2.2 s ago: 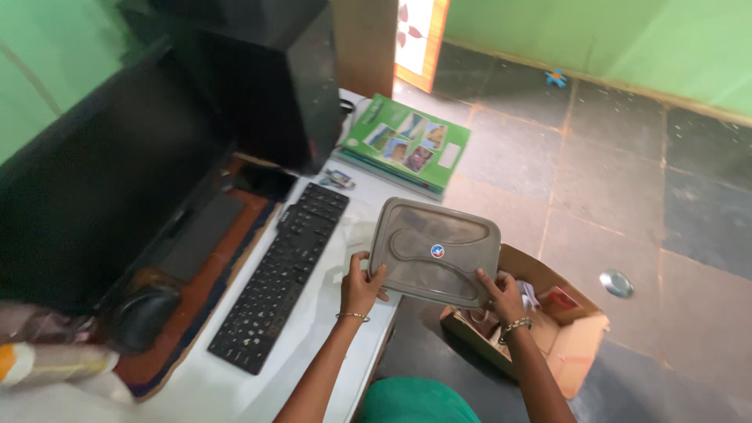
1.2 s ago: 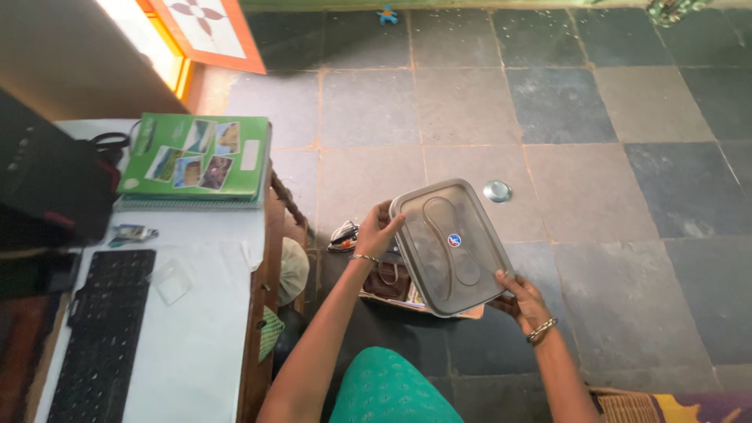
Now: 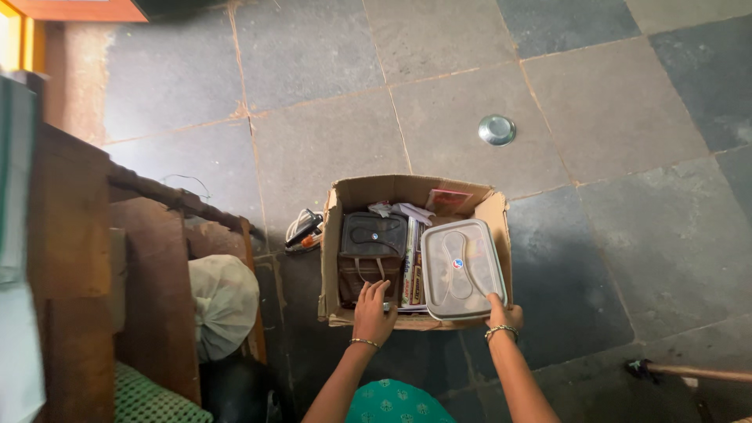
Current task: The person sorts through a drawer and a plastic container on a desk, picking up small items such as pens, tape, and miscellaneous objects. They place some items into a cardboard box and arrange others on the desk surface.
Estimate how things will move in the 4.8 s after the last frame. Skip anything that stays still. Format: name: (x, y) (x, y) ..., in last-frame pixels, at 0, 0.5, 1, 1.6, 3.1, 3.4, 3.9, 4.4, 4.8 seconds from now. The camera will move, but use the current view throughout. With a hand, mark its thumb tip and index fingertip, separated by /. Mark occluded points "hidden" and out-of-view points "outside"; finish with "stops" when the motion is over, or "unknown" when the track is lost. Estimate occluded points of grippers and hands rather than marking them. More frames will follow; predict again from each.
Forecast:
large grey lidded plastic container: (462, 268) (446, 261) stops
small brown bag with handles: (365, 277) (365, 277) (367, 293) (373, 291) stops
left hand: (392, 307)/(386, 281) (388, 299)/(385, 274) (374, 282)/(369, 259) (372, 293)/(360, 267) (370, 250)/(338, 240) (363, 256)/(352, 252) (364, 256)/(350, 244) (371, 275)/(359, 243) (362, 267)/(353, 240)
right hand: (489, 294)/(500, 303) (468, 282)/(479, 291) (471, 281)/(483, 278) (418, 268)/(416, 256) (392, 291)/(390, 285) (391, 285)/(388, 279) (408, 270)/(406, 260) (408, 264)/(406, 259) (407, 259)/(404, 252)

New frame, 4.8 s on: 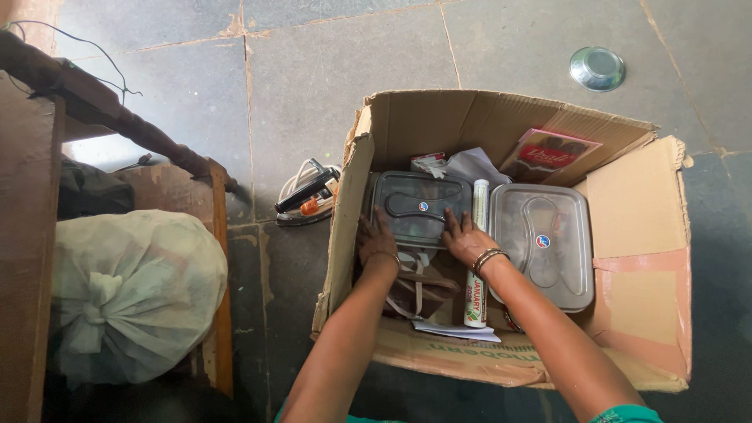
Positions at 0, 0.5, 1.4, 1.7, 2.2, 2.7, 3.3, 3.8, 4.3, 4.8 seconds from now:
small plastic tub of trinkets: (422, 211) (419, 209) (419, 218) (421, 216) (420, 214) (422, 213) (424, 215) (439, 211) (455, 184) (486, 142)
translucent grey plastic lid: (422, 207) (420, 203) (424, 184) (432, 181) (472, 187) (449, 205) (433, 207) (446, 205) (464, 177) (499, 134)
left hand: (386, 247)/(375, 205) (427, 260)/(427, 246) (400, 254)/(389, 215) (408, 255)/(388, 208) (406, 225)/(372, 199) (378, 195)/(366, 207) (397, 218)/(367, 221) (394, 208)/(375, 198) (402, 173)/(384, 168) (407, 149)/(383, 151)
right hand: (456, 240)/(452, 230) (462, 244)/(445, 226) (468, 204)/(470, 187) (478, 197)/(481, 184) (529, 186)/(529, 181) (505, 195)/(500, 185) (486, 207)/(492, 172) (503, 203)/(499, 178) (528, 162)/(525, 144) (580, 121)/(573, 101)

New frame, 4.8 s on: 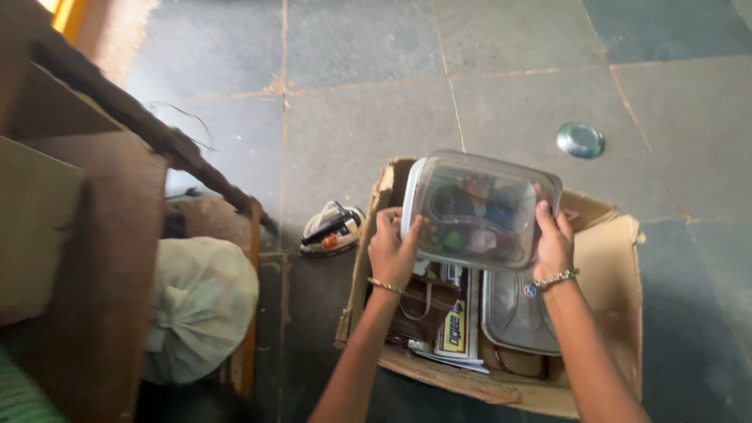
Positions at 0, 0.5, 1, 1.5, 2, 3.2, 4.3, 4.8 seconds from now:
small plastic tub of trinkets: (474, 216) (441, 220) (311, 293) outside outside outside outside outside
translucent grey plastic lid: (483, 211) (451, 217) outside outside outside hidden hidden outside
left hand: (419, 217)/(401, 216) (336, 261)/(323, 262) outside unknown
right hand: (543, 202)/(539, 186) (549, 180)/(538, 154) (504, 225)/(425, 154) outside outside outside outside outside

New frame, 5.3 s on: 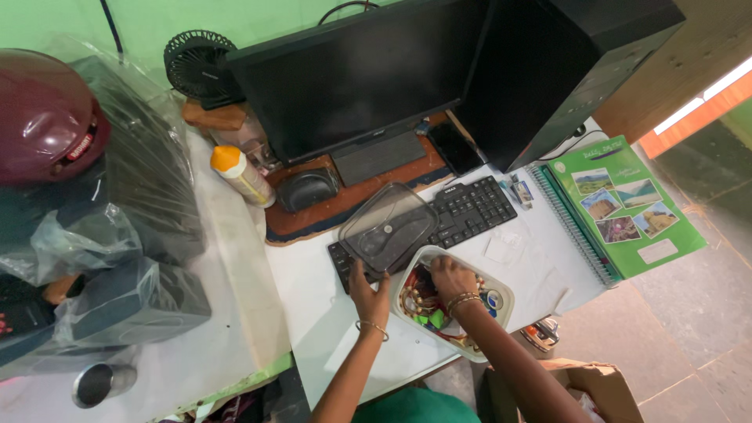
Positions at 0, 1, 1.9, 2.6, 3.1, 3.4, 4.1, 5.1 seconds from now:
translucent grey plastic lid: (388, 228) (397, 240) stops
light green pen: hidden (486, 250) (443, 273) (535, 212) (680, 159) (702, 135) outside outside
left hand: (386, 274)/(359, 259) (450, 266)/(457, 260) (437, 258)/(445, 252) (489, 193)/(494, 184) (519, 136)/(521, 126) (523, 143)/(522, 154) (571, 57)/(570, 50) outside
right hand: (443, 274)/(441, 265) (496, 236)/(504, 221) (482, 264)/(468, 266) (545, 216)/(544, 201) (650, 150)/(645, 131) (619, 125)/(605, 113) outside outside

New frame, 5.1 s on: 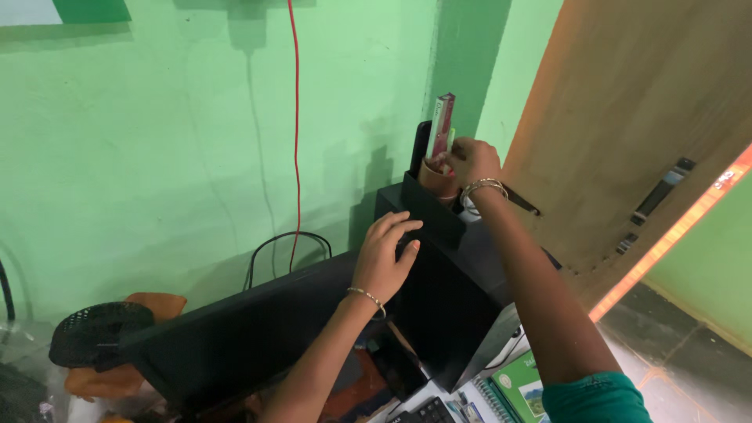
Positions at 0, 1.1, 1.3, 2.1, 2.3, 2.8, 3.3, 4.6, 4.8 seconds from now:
light green pen: (450, 146) (399, 153) stops
left hand: (418, 244)/(418, 224) (408, 254)/(404, 225) (407, 263)/(404, 230) (397, 372)/(393, 325) (393, 414)/(388, 364) outside/(373, 415) outside outside outside
right hand: (445, 155)/(453, 152) (432, 178)/(430, 161) (433, 206)/(429, 193) (436, 369)/(436, 363) (435, 412)/(434, 406) outside outside outside outside

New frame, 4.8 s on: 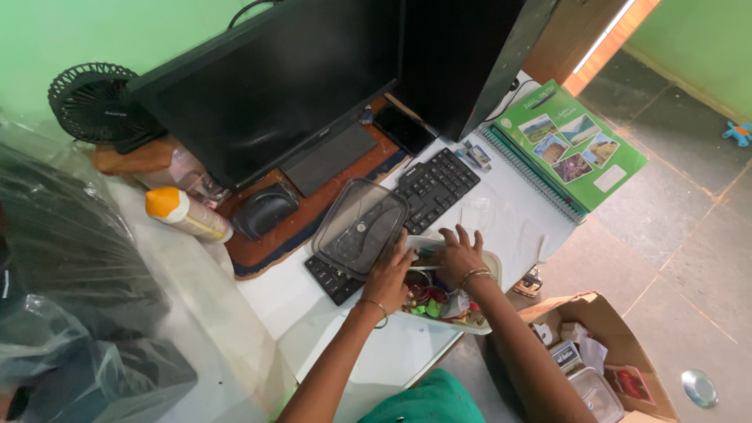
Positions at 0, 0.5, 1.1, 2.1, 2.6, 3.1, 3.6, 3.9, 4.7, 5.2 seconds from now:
light blue pen: hidden (441, 265) (496, 222) (448, 219) (457, 211) (487, 219) (514, 202) (528, 218) (517, 215) (515, 213)
left hand: (403, 282)/(413, 249) (404, 287)/(420, 265) (455, 250)/(459, 237) (390, 228)/(383, 206) (398, 195)/(394, 169) (446, 189)/(441, 179) (479, 218)/(443, 165) (472, 250)/(456, 205) (446, 272)/(453, 242) (440, 276)/(449, 253)
right hand: (441, 268)/(433, 259) (453, 274)/(446, 261) (492, 225)/(483, 218) (516, 210)/(509, 201) (510, 228)/(501, 218) (523, 241)/(510, 235) (555, 231)/(543, 222) (553, 256)/(546, 249) (530, 244)/(533, 244) (500, 277)/(502, 265)

